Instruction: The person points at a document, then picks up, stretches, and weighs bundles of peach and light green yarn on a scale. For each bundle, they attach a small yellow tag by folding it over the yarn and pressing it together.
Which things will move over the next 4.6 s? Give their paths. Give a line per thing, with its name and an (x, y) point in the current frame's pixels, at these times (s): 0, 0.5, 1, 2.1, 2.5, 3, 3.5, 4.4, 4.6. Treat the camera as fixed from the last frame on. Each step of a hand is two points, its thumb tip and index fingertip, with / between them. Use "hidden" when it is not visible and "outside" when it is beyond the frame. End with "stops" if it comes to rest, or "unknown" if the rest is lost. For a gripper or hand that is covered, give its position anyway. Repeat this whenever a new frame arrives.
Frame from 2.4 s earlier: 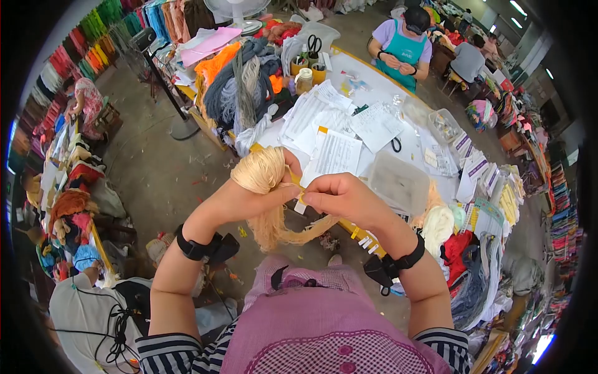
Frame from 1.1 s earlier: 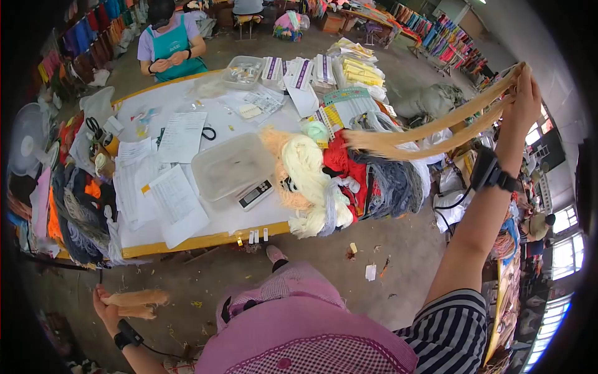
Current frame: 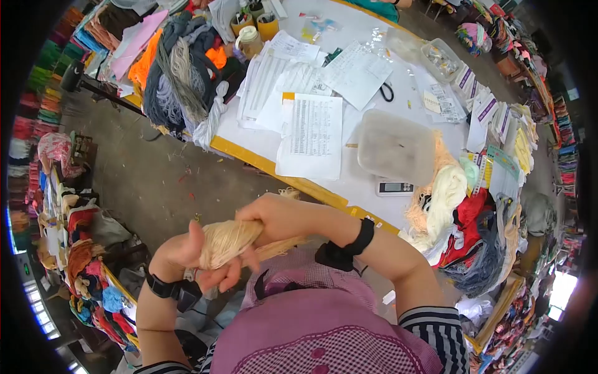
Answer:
thick tan yarn bundle: (229, 241) (200, 184) (188, 159) (191, 174) (197, 160) (191, 168) (197, 148) (194, 64) (194, 65)
left hand: (188, 220)/(254, 266) (175, 171)/(222, 156) (154, 159)/(142, 139) (152, 190)/(152, 189) (116, 184)/(121, 184) (135, 167)/(146, 158) (161, 136)/(169, 130) (170, 74)/(178, 70) (195, 96)/(203, 94)
right hand: (259, 256)/(240, 231) (228, 196)/(222, 217) (178, 122)/(169, 125) (149, 176)/(155, 177) (216, 161)/(215, 155) (189, 189)/(181, 159) (236, 156)/(234, 143) (363, 234)/(361, 238) (371, 247)/(368, 249)

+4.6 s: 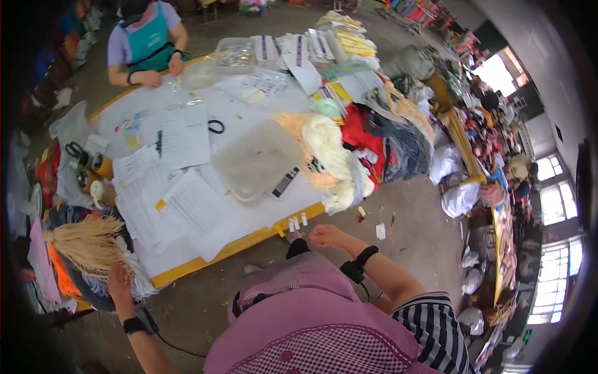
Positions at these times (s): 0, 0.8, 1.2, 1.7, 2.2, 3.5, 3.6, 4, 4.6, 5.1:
left hand: (112, 269)/(115, 262) (249, 304)/(248, 298) (276, 314)/(274, 309) (308, 316)/(307, 312) (337, 303)/(335, 300) unknown
right hand: (310, 238)/(311, 240) (349, 146)/(349, 148) (347, 130)/(347, 129) (320, 134)/(318, 118) (332, 118)/(329, 106) unknown

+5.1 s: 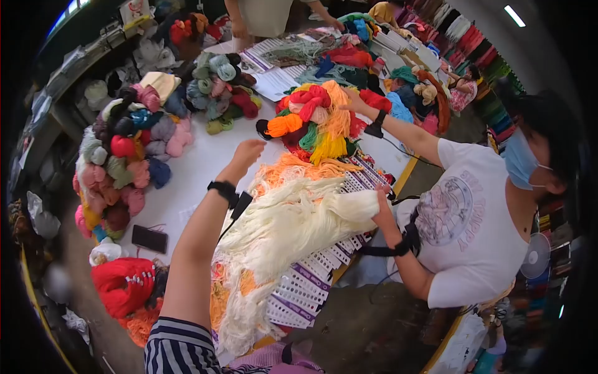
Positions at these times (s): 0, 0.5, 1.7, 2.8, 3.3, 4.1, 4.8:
thick peach yarn bundle: (320, 114) (316, 113) hidden outside outside (490, 373) (498, 351)
left hand: (264, 148)/(268, 145) (293, 107)/(293, 98) unknown
right hand: (362, 197)/(362, 192) (318, 95)/(316, 91) unknown

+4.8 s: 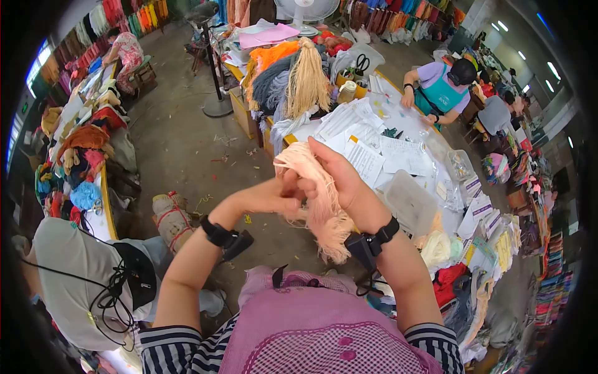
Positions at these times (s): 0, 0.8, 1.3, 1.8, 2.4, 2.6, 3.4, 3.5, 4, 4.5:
thick peach yarn bundle: (316, 187) (326, 180) (335, 177) (317, 178) (329, 174) (326, 174) (330, 171) (329, 171) (337, 173) (336, 174)
left hand: (297, 202)/(305, 187) (317, 130)/(327, 126) (350, 165)/(342, 157) (307, 168)/(303, 183) (339, 176)/(335, 155) (339, 166)/(333, 152) (333, 151)/(338, 161) (332, 151)/(337, 162) (325, 150)/(337, 162) (348, 175)/(351, 168)
right hand: (314, 139)/(289, 160) (356, 199)/(353, 198) (335, 207)/(343, 181) (323, 185)/(312, 192) (324, 196)/(322, 187) (326, 197)/(323, 190) (330, 189)/(335, 177) (331, 189)/(334, 181) (355, 175)/(347, 176) (362, 180)/(355, 178)

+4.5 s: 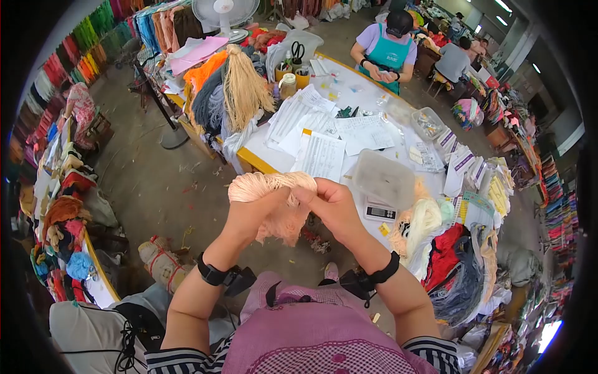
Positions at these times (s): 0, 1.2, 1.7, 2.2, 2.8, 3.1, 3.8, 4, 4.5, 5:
thick peach yarn bundle: (271, 194) (222, 217) (192, 230) (215, 224) (259, 224) (269, 219) (275, 223) (280, 232) (269, 230) (275, 230)
thin peach yarn hank: hidden (443, 178) (475, 220) (494, 166) (388, 171) (380, 179) (380, 185) stops
left hand: (283, 192)/(286, 183) (175, 183)/(173, 193) (152, 191)/(153, 197) (186, 196)/(187, 204) (229, 197)/(233, 205) (238, 199)/(243, 206) (250, 191)/(280, 188) (280, 214)/(301, 205) (286, 223)/(296, 216) (299, 229)/(307, 220)
right hand: (301, 193)/(294, 191) (514, 153)/(513, 159) (542, 173)/(543, 176) (536, 121)/(533, 122) (418, 154)/(424, 148) (381, 211)/(391, 195) (342, 233)/(341, 230) (300, 233)/(295, 229) (303, 234)/(298, 231) (318, 236)/(312, 233)

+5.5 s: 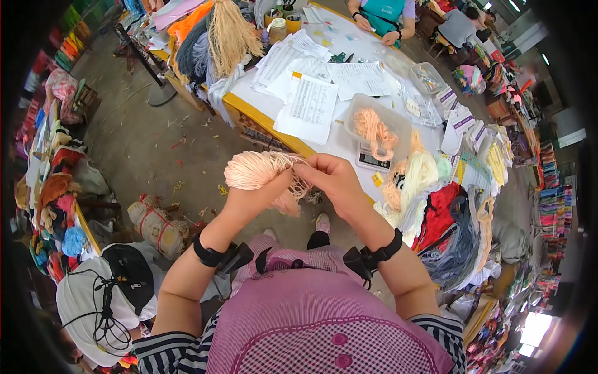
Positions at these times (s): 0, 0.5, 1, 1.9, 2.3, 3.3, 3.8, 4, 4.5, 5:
thick peach yarn bundle: (260, 173) (257, 168) (259, 171) (273, 175) (275, 175) (207, 190) (218, 195) (233, 190) (213, 183) (196, 186)
thin peach yarn hank: (374, 131) (374, 131) (374, 131) (374, 131) (374, 131) (374, 131) (377, 130) (378, 131) (437, 176) (507, 223)
left hand: (290, 171)/(294, 158) (277, 154)/(292, 153) (283, 165)/(294, 155) (287, 165)/(301, 162) (296, 163)/(312, 166) (193, 172)/(196, 180) (193, 172)/(196, 179) (195, 170)/(197, 178) (198, 162)/(200, 171) (156, 153)/(160, 158)
right hand: (302, 169)/(297, 171) (305, 163)/(301, 165) (301, 176)/(297, 173) (318, 168)/(308, 168) (309, 179)/(304, 181) (419, 188)/(420, 183) (374, 168)/(378, 155) (381, 169)/(384, 163) (472, 194)/(475, 191) (580, 193)/(580, 179)

